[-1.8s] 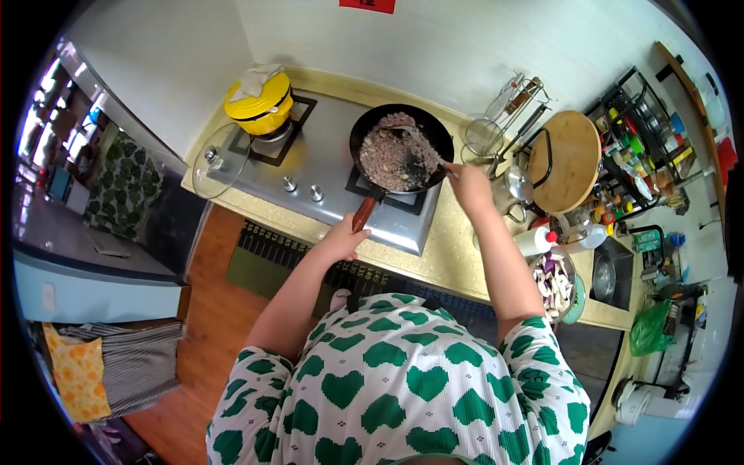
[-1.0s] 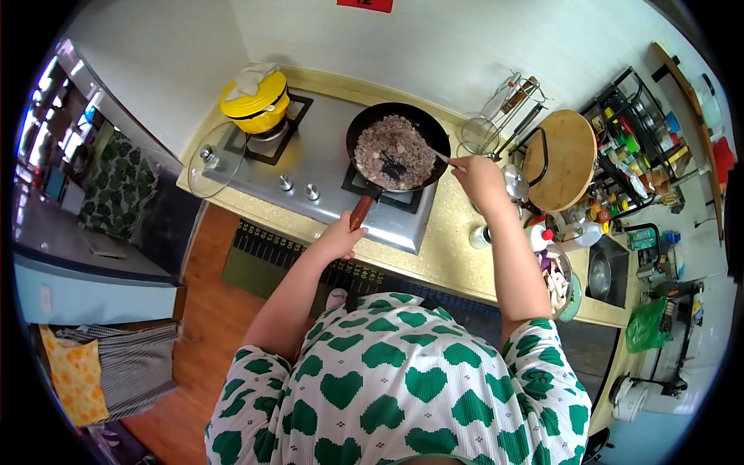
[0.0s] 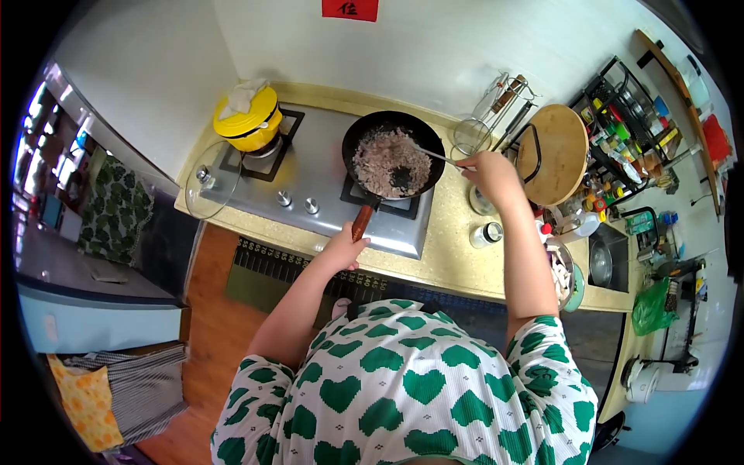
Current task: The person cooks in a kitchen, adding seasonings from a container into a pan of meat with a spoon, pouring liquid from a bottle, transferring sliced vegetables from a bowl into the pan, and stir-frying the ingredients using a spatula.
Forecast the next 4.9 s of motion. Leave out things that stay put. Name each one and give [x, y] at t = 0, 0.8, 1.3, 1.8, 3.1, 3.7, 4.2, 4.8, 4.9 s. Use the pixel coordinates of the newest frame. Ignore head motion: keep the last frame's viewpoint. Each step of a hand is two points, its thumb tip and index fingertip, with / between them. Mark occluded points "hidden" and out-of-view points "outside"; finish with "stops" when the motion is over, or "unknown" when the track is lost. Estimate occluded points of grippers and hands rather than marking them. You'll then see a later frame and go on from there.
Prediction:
metal spatula: [432, 155] [427, 168] [400, 171] [419, 180] hidden [501, 208] [501, 208] hidden hidden
stainless steel colander bowl: [558, 274] [558, 274] [558, 274] [558, 274] [558, 274] [559, 275] [561, 283] [487, 209] [422, 175]
pile of sliced eggplant: [559, 276] [559, 276] [559, 276] [559, 276] [559, 276] [556, 274] [558, 282] [476, 212] [421, 177]
left hand: [370, 239]/[357, 229] [361, 237]/[350, 226] [361, 239]/[351, 227] [360, 238]/[350, 225] [472, 247]/[473, 246] [539, 288]/[526, 283] [535, 302]/[534, 295] [445, 256]/[449, 249] [397, 227]/[401, 220]
right hand: [467, 174]/[462, 166] [447, 197]/[442, 190] [423, 202]/[420, 192] [450, 207]/[445, 198] [519, 250]/[520, 256] [561, 291]/[576, 266] [552, 300]/[559, 267] [499, 232]/[501, 189] [487, 177]/[494, 156]

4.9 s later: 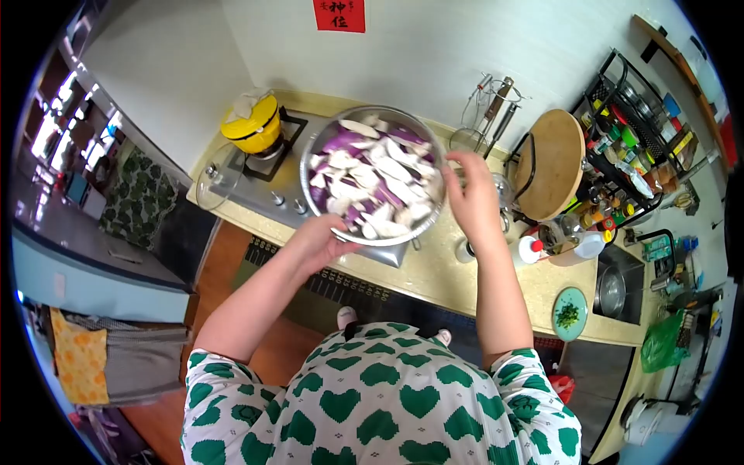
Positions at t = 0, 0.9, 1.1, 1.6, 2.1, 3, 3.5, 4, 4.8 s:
metal spatula: hidden [415, 178] [423, 181] [423, 180] [426, 180] [431, 184] [431, 188] [432, 190] [409, 169]
stainless steel colander bowl: [373, 176] [347, 126] [350, 120] [348, 116] [353, 110] [362, 100] [366, 106] [368, 109] [319, 111]
pile of sliced eggplant: [372, 178] [353, 130] [369, 146] [367, 149] [373, 154] [373, 172] stops
left hand: [343, 224]/[354, 220] [324, 154]/[305, 132] [328, 149]/[308, 127] [323, 148]/[303, 121] [326, 144]/[312, 112] [332, 144]/[315, 113] [331, 147]/[315, 116] [329, 142]/[316, 111] [307, 158]/[285, 140]
right hand: [439, 178]/[449, 157] [424, 213]/[426, 207] [430, 213]/[432, 205] [431, 208]/[432, 201] [433, 205]/[435, 199] [437, 210]/[441, 202] [437, 211]/[440, 204] [438, 215]/[442, 206] [417, 206]/[423, 193]

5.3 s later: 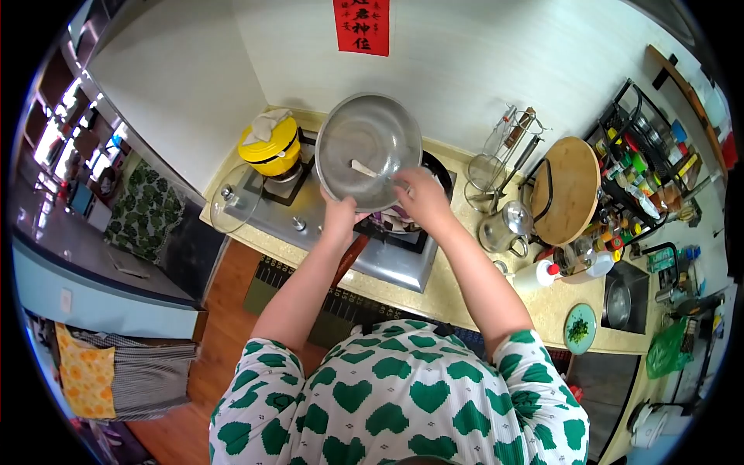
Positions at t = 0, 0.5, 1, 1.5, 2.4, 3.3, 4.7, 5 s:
metal spatula: [443, 212] [452, 228] [463, 247] [463, 247] [463, 247] [424, 230] [433, 220] [432, 199]
black frying pan with wooden handle: [414, 195] [414, 195] [414, 195] [414, 195] [414, 195] [396, 189] stops
stainless steel colander bowl: [369, 152] [338, 154] [402, 189] [546, 328] [547, 320] stops
pile of sliced eggplant: [395, 216] [395, 216] [395, 216] [395, 216] [395, 216] [395, 216] [396, 189] [391, 194]
left hand: [354, 201]/[330, 177] [334, 206]/[300, 187] [373, 232]/[376, 222] [518, 346]/[505, 335] [433, 316]/[434, 306] [359, 261]/[356, 262] [363, 265]/[356, 265] [363, 266]/[356, 267]
right hand: [399, 188]/[398, 178] [380, 173]/[374, 154] [466, 211]/[466, 202] [563, 354]/[570, 346] [499, 309]/[501, 295] [449, 265]/[448, 255] [455, 242]/[463, 245] [469, 230]/[466, 219]

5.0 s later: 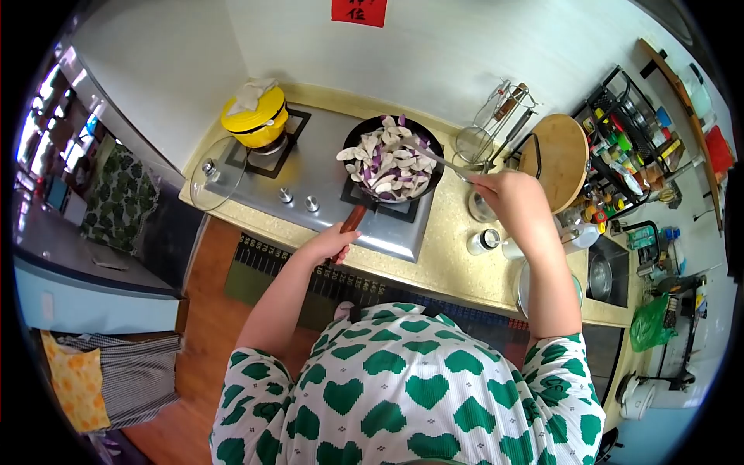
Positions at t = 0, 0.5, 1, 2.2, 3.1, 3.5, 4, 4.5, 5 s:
metal spatula: [439, 160] [402, 166] [444, 182] [420, 163] [449, 186] [424, 189] [451, 170] [451, 170] [456, 190]
right hand: [479, 190]/[475, 179] [433, 189]/[426, 176] [495, 202]/[489, 197] [457, 189]/[452, 180] [492, 201]/[486, 196] [453, 213]/[450, 209] [488, 202]/[485, 194] [471, 195]/[469, 188] [495, 214]/[495, 212]

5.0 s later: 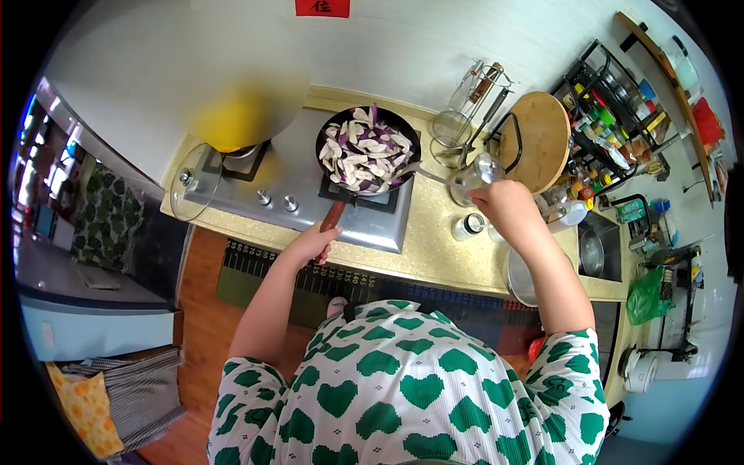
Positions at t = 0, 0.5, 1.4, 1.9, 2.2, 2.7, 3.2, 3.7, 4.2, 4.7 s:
metal spatula: [432, 177] [418, 173] [386, 149] [422, 171] [407, 169] [414, 169] [371, 127] [409, 134] [427, 162] [415, 182]
right hand: [475, 199]/[474, 196] [445, 198]/[440, 193] [421, 165]/[415, 159] [463, 190]/[458, 184] [436, 189]/[435, 185] [456, 190]/[452, 182] [398, 136]/[394, 134] [442, 146]/[441, 143] [476, 181]/[468, 172] [438, 192]/[445, 194]

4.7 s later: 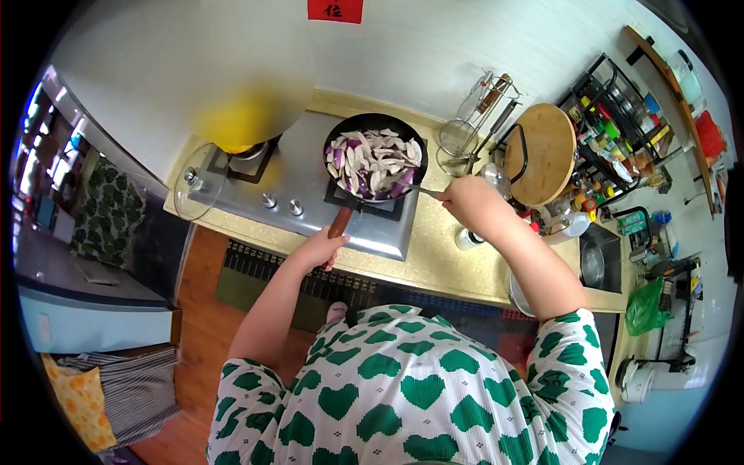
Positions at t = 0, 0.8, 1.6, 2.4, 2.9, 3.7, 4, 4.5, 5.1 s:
metal spatula: [423, 191] [406, 179] [362, 164] [424, 185] [409, 183] [364, 153] [398, 150] [432, 173] [404, 170]
right hand: [446, 202]/[453, 204] [434, 202]/[435, 205] [406, 180]/[391, 173] [469, 195]/[462, 191] [439, 205]/[434, 200] [391, 162]/[392, 163] [422, 159]/[416, 154] [477, 191]/[469, 184] [443, 188]/[438, 182]

